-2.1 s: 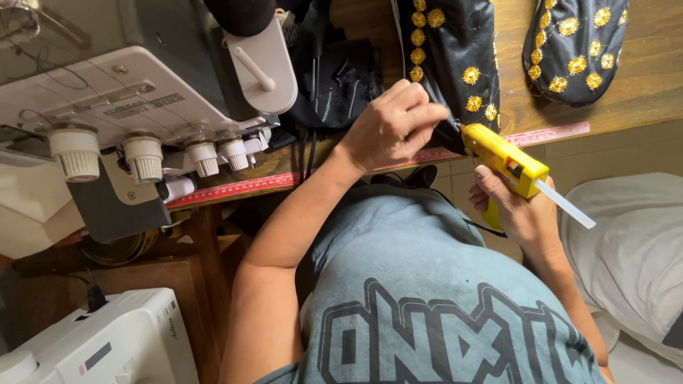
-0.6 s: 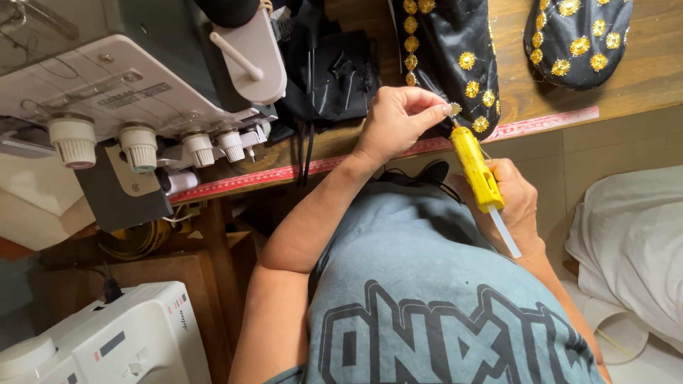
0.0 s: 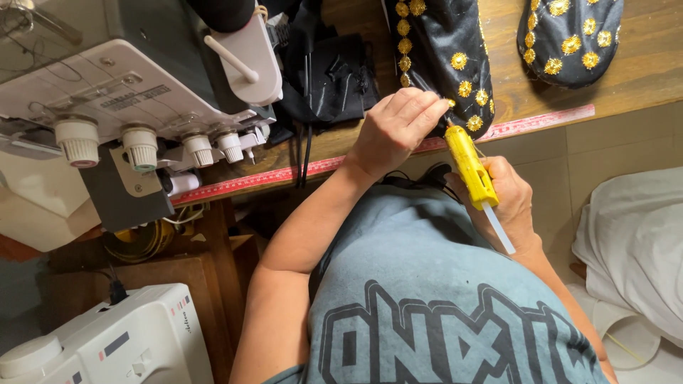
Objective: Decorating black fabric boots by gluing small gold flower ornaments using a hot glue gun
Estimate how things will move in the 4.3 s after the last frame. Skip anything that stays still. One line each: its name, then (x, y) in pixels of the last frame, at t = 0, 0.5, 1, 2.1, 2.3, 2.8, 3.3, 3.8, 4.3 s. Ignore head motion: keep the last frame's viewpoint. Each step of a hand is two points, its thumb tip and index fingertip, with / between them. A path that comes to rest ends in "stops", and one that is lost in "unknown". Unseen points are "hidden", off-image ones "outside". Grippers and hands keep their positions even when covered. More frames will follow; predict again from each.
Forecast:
yellow hot glue gun: (471, 169) (471, 171) (662, 170) outside stops
left hand: (442, 109)/(448, 102) (436, 104)/(448, 107) (454, 104)/(414, 97) (414, 107)/(414, 103) (415, 121)/(429, 132) (526, 159)/(496, 93) (477, 142)/(455, 144) (500, 158)/(467, 107) (485, 141)/(459, 109)
right hand: (454, 176)/(477, 173) (455, 180)/(477, 175) (614, 157)/(635, 156) (536, 84)/(522, 81) (507, 81)/(497, 75) (546, 115)/(544, 121) (579, 170)/(593, 175) (480, 166)/(497, 101) (546, 112)/(559, 66)

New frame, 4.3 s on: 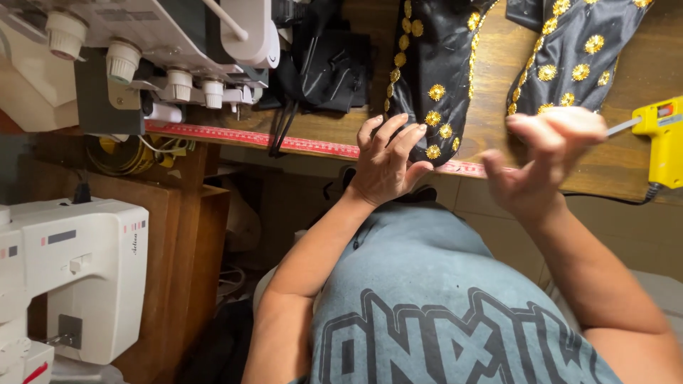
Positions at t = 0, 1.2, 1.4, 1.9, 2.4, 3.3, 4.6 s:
left hand: (432, 169)/(420, 132) (429, 151)/(422, 100) (427, 148)/(420, 98) (427, 104)/(414, 96) (443, 78)/(416, 79) (363, 144)/(365, 148) (504, 55)/(481, 78)
right hand: (476, 157)/(502, 121) (438, 120)/(435, 92) (440, 117)/(439, 101) (501, 159)/(538, 145) (541, 198)/(526, 200) (600, 164)/(628, 158) (682, 162)/outside

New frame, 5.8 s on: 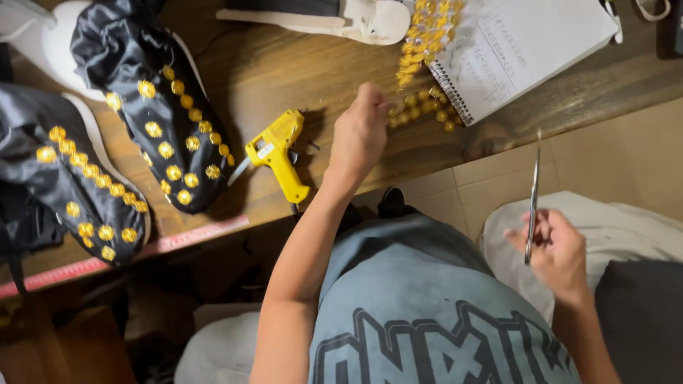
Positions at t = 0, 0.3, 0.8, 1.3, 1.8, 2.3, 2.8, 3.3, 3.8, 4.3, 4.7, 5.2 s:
metal scissors: (533, 208) (506, 138) (504, 185) (485, 191) (367, 50) (400, 66) (435, 84) (474, 165) (456, 172) stops
strip of gold flower trim: (418, 69) (418, 69) (370, 104) (360, 117) (360, 117) (360, 117) (360, 117) (402, 101) (403, 117) (397, 120) stops
black boot with gold flowers: (165, 112) (165, 112) (165, 112) (165, 112) (165, 112) (202, 143) (163, 144) (193, 175) stops
left hand: (390, 103)/(381, 107) (377, 116)/(377, 92) (408, 186)/(409, 171) (395, 194)/(389, 184) (295, 201)/(286, 198) (209, 86)/(188, 91) (202, 98)/(171, 96) (399, 192)/(396, 165) (387, 188)/(391, 172) (377, 190)/(388, 170) (377, 191)/(390, 169) (388, 175)/(378, 168)
right hand: (510, 234)/(519, 224) (499, 169)/(499, 159) (493, 219)/(498, 203) (481, 224)/(481, 200) (391, 60)/(394, 52) unknown

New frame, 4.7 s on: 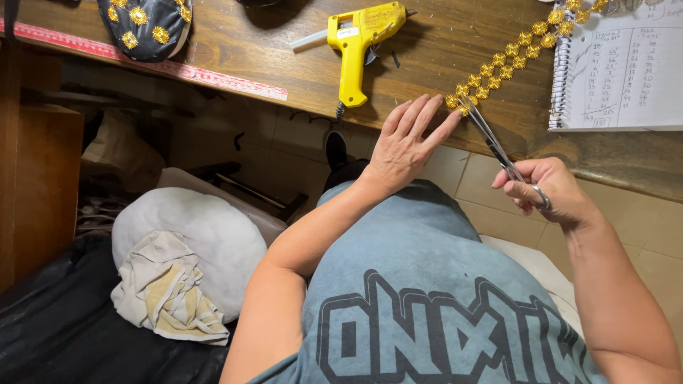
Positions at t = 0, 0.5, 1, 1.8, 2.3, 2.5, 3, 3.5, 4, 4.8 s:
metal scissors: (504, 160) (501, 156) (495, 159) (485, 153) (494, 172) (492, 175) (482, 170) (483, 168) (481, 166) (468, 153)
strip of gold flower trim: (506, 62) (506, 62) (512, 57) (509, 58) (491, 75) stops
small gold flower ornament: hidden hidden hidden (445, 100) (439, 116) (438, 118) (440, 119) (438, 118) (441, 110) (437, 109)
left hand: (430, 129)/(459, 113) (451, 119)/(450, 104) (450, 112)/(452, 111) (442, 110)/(442, 110) (434, 122)/(432, 117) (432, 124)/(431, 118) (429, 120)/(433, 118) (426, 117)/(433, 116) (429, 114)/(429, 92) (433, 109)/(421, 85)
right hand: (503, 186)/(498, 187) (502, 184)/(500, 187) (504, 184)/(495, 189) (478, 177)/(486, 184) (503, 206)/(495, 205) (503, 212)/(494, 212) (495, 206)/(481, 207) (495, 204)/(485, 204) (476, 201)/(484, 199) (459, 189)/(467, 187)

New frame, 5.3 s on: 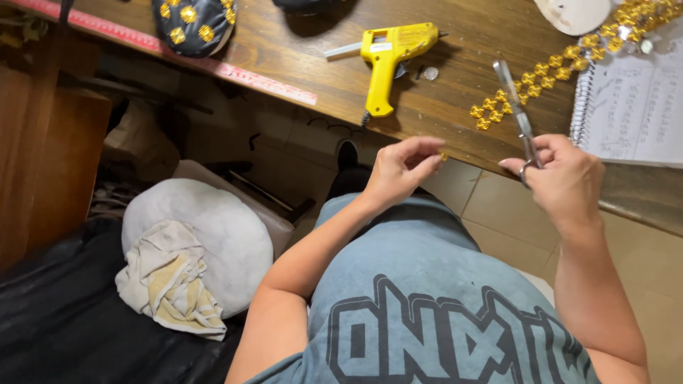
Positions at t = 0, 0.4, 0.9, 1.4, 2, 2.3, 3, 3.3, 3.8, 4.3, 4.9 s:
metal scissors: (521, 119) (527, 92) (522, 77) (522, 77) (522, 77) (522, 77) (522, 77) (522, 77) (522, 77) (522, 77) hidden
black boot with gold flowers: (194, 26) (194, 26) (194, 26) (194, 26) (194, 26) outside outside outside outside outside outside
left hand: (437, 159)/(442, 145) (342, 161)/(346, 151) (202, 120)/(207, 105) (169, 68)/(161, 30) outside outside outside outside outside outside (172, 36)/(164, 39)
right hand: (502, 162)/(531, 146) (535, 137)/(531, 119) (321, 113)/(328, 102) (280, 88)/(278, 65) (275, 69)/(275, 54) (223, 19)/outside outside outside (245, 82)/(267, 91) outside (274, 89)/(287, 100)

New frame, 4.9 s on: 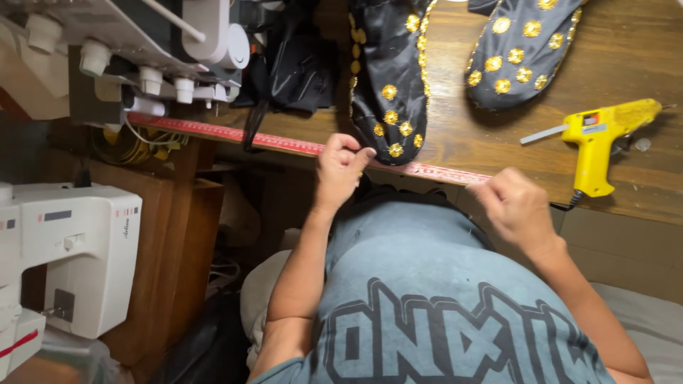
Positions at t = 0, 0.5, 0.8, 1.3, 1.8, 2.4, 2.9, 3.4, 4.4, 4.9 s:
yellow hot glue gun: (603, 130) (603, 130) (603, 130) (603, 130) (603, 130) (603, 130) (606, 170) (385, 176) (380, 163) (382, 167)
black boot with gold flowers: (523, 51) (521, 52) (518, 50) (514, 74) (503, 87) stops
small gold flower ornament: hidden hidden hidden hidden (345, 161) (357, 138) (352, 142) (344, 124) (340, 118) (347, 121)
left hand: (371, 150)/(357, 152) (391, 159)/(393, 163) (388, 136)/(385, 142) (388, 153)/(386, 157) (339, 140)/(353, 152) (354, 139)/(352, 128) (348, 144)/(346, 129) (339, 125)/(337, 122) (335, 119)/(337, 114) (344, 119)/(343, 116)
right hand: (473, 183)/(485, 191) (472, 95)/(487, 85) (481, 97)/(482, 88) (474, 144)/(495, 132) (473, 147)/(492, 131) (537, 158)/(583, 141) (594, 176)/(594, 189) (372, 195)/(383, 182) (366, 173)/(365, 183) (366, 178)/(371, 176)

